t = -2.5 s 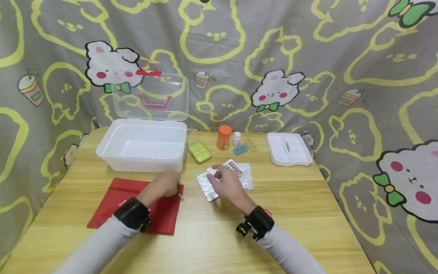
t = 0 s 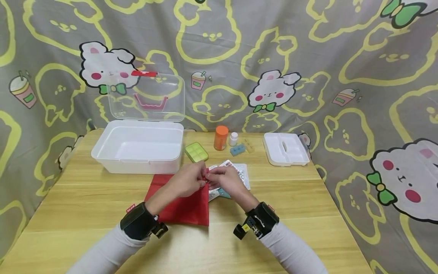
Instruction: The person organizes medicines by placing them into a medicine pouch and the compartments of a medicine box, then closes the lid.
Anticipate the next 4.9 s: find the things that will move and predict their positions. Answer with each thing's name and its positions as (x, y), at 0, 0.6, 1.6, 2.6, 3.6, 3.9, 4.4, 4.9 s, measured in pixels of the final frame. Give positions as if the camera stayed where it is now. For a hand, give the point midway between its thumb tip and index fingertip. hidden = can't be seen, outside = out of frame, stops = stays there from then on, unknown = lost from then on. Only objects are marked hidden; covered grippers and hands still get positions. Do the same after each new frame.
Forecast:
red zippered pouch: (177, 201) (181, 199) (213, 185) (213, 186) (210, 175) (204, 175) (197, 181) (196, 181)
left hand: (206, 181) (201, 185) (171, 181) (211, 164) (212, 164) (209, 164) (203, 164) (198, 163)
right hand: (205, 176) (207, 179) (250, 165) (243, 165) (217, 160) (206, 164) (200, 169) (201, 171)

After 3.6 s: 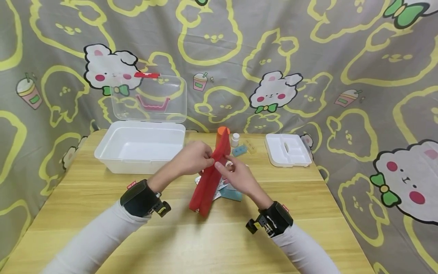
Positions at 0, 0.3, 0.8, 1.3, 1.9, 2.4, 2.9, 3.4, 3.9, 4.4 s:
red zippered pouch: (211, 175) (206, 175) (198, 181) (197, 181) stops
left hand: (213, 164) (210, 165) (204, 164) (199, 163) (180, 165) (178, 169) (184, 167) stops
right hand: (219, 160) (208, 165) (201, 169) (203, 172) (207, 171) (206, 172) (234, 160) (221, 180) (208, 197) (209, 192)

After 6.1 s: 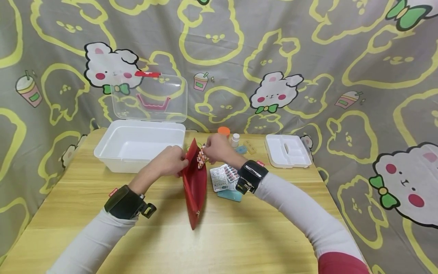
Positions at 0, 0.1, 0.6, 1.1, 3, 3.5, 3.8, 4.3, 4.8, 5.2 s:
orange and white capsule blister pack: (202, 157) (201, 157) (195, 162) stops
green and white capsule blister pack: (218, 179) (218, 179) (218, 179) (218, 179) (215, 178) (216, 169) (220, 162) (212, 148) (204, 155) (199, 153)
right hand: (207, 153) (206, 153) (199, 156) (198, 153) (214, 186) (217, 170) (220, 158) (216, 141) (207, 147) (204, 150)

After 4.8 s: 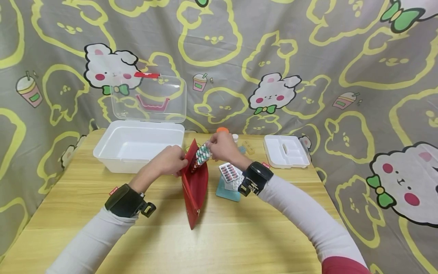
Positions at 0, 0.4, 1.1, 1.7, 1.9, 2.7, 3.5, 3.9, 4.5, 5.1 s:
green and white capsule blister pack: (203, 155) (198, 152) (194, 158) (192, 162) stops
dark red capsule blister pack: (229, 173) (229, 173) (229, 173) (229, 173) (229, 173) hidden (227, 172) (227, 171) (226, 170) (222, 167)
right hand: (206, 147) (203, 150) (197, 156) (195, 158) (194, 158) (199, 154) (229, 168) (234, 177) (230, 175) (227, 169)

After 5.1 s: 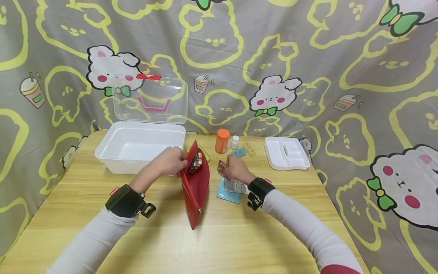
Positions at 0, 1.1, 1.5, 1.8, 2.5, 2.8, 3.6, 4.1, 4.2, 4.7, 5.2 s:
dark red capsule blister pack: (223, 168) (214, 148) (205, 161) (203, 171) (197, 176) (195, 177) stops
right hand: (228, 170) (218, 152) (210, 161) (206, 168) (201, 172) (199, 174) (202, 169) (227, 165) (233, 170) (241, 179) (241, 181)

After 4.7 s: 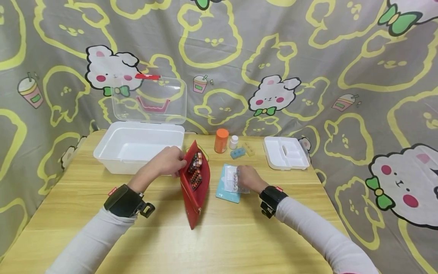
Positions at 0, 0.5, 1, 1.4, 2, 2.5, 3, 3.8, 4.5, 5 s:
small round tablet blister pack: (238, 183) (238, 183) (239, 183) (240, 185) (225, 168) (203, 169) (196, 176) (194, 179) stops
right hand: (240, 179) (240, 181) (239, 179) (241, 179) (229, 162) (209, 161) (201, 168) (199, 172) (200, 173) (207, 166)

